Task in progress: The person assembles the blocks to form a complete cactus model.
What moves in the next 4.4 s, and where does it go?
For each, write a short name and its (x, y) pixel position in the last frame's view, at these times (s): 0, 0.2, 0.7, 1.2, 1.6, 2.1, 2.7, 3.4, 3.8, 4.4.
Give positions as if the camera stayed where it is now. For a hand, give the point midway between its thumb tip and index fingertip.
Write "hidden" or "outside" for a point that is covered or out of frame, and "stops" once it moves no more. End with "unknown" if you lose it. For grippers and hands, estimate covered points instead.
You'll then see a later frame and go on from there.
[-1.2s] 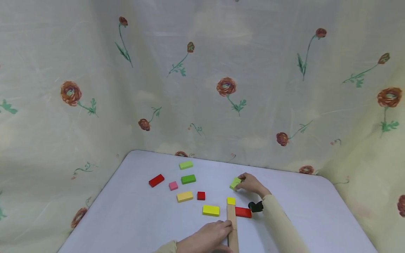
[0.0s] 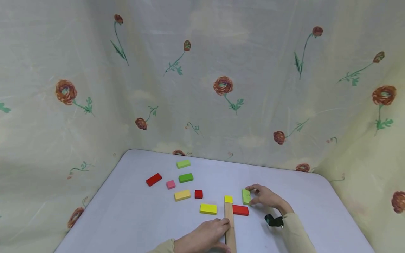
right hand: (248, 192) (248, 192) (248, 194) (248, 195) (248, 195) (247, 195) (243, 189) (223, 191) (217, 195) (224, 197)

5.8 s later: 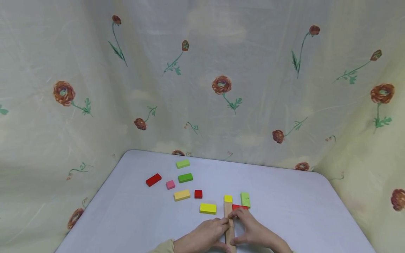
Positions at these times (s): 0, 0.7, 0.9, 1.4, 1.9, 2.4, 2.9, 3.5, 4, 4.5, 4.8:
bright yellow rectangular block: (208, 209) (208, 209) (208, 209) (208, 209) (210, 207) (210, 206) (212, 203) (216, 191) (226, 182) (237, 183) (241, 184)
left hand: (234, 233) (235, 231) (235, 232) (218, 208) (213, 204) (214, 200) (214, 199) (219, 188) (228, 177) (239, 178) (242, 180)

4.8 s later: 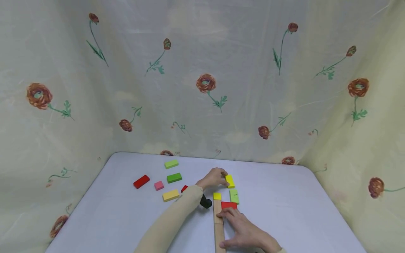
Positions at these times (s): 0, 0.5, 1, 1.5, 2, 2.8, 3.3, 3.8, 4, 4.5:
left hand: (231, 177) (233, 178) (234, 179) (234, 179) (234, 179) (231, 178) (222, 178) (212, 191) (206, 194) (185, 189)

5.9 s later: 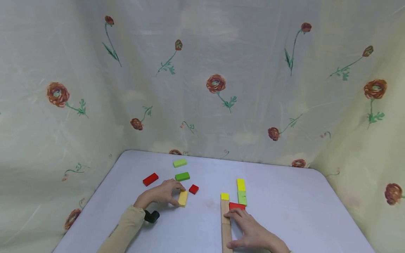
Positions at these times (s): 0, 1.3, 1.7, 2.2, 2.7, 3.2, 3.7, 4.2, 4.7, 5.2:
pale orange rectangular block: (183, 198) (209, 197) (213, 190) (219, 185) (223, 184) stops
left hand: (188, 194) (213, 193) (216, 187) (222, 181) (226, 180) (228, 181) (228, 183) (228, 182) (220, 177) (199, 170)

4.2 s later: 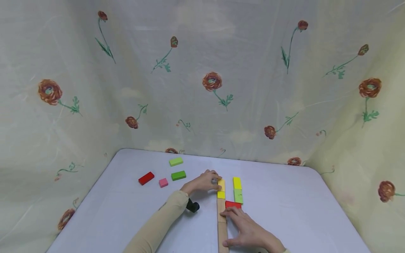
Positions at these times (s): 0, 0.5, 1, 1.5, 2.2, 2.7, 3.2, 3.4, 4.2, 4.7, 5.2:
dark green rectangular block: (178, 175) (178, 175) (178, 175) (178, 175) (181, 177) (184, 176) (192, 172) (197, 171) (214, 172) (219, 172) (221, 174)
left hand: (225, 181) (216, 176) (195, 169) (182, 170) (187, 173) (189, 172) (196, 169) (201, 169) (217, 169) (222, 169) (224, 170)

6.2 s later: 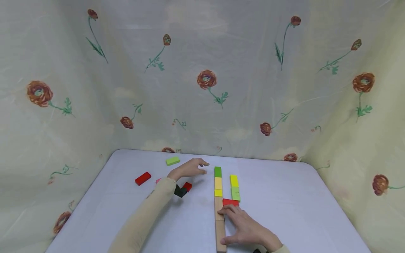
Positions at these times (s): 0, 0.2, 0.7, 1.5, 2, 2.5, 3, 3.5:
small red square block: (187, 187) (187, 187) (187, 187) (189, 185) (193, 180) (198, 173) (203, 168) (209, 165)
left hand: (212, 166) (205, 167) (194, 178) (193, 180) (198, 175) (203, 170) (207, 165) (213, 162)

